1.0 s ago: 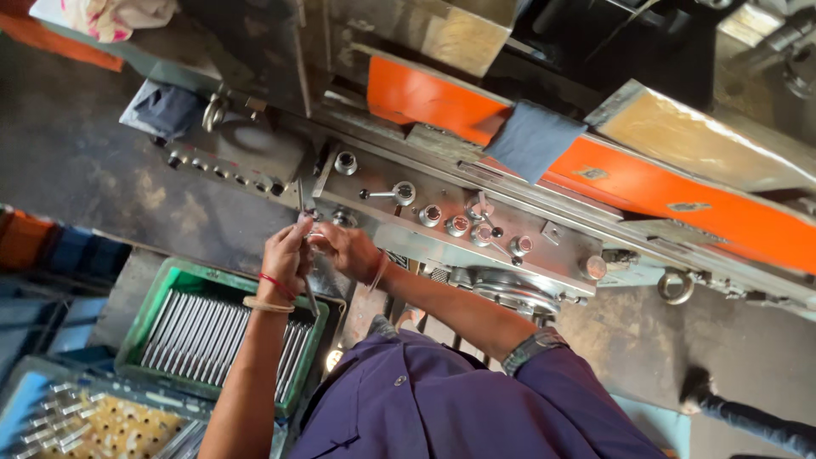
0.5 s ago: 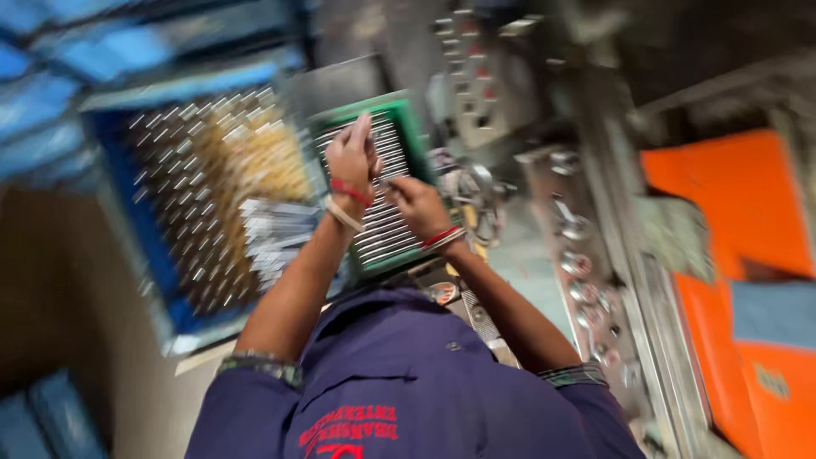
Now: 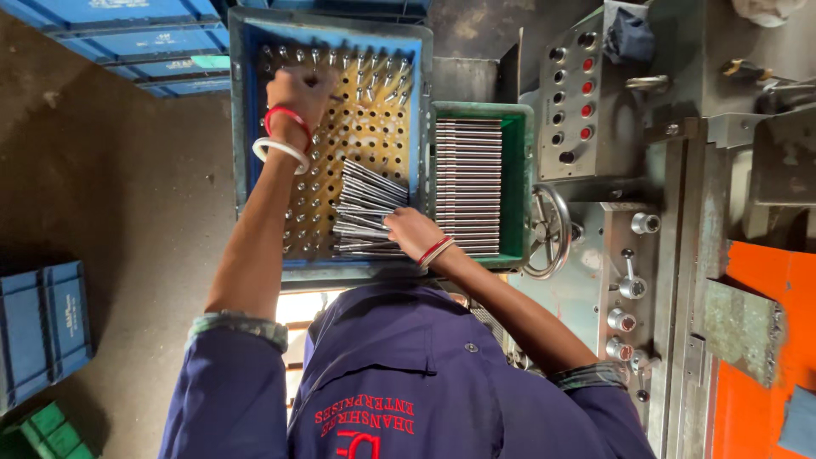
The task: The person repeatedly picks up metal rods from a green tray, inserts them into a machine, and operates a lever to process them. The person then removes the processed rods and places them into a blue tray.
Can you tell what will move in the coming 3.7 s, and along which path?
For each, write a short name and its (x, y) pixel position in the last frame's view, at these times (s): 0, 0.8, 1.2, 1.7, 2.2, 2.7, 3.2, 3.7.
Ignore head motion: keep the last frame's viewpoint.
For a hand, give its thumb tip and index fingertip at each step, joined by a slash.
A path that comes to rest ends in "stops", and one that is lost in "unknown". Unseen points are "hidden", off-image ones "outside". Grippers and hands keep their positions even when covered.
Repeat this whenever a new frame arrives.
steel rod: (376, 224) (456, 161) (498, 214) (515, 224) (474, 250) (489, 247) (499, 223) (484, 249)
small metal clamp: (494, 188) (501, 175) (525, 244) (535, 228) (542, 245) (538, 237) (535, 184) (503, 219)
left hand: (338, 70)/(326, 85) (437, 122)/(425, 124) (497, 164)/(495, 180) (556, 224)/(541, 224) (542, 236)/(523, 247) (552, 248)/(535, 257) (540, 170)/(534, 184) (519, 210)/(518, 208)
right hand: (388, 230)/(392, 226) (481, 187)/(487, 177) (517, 240)/(521, 247) (528, 274)/(524, 277) (529, 281)/(537, 273) (523, 289)/(515, 298) (583, 363)/(590, 399) outside

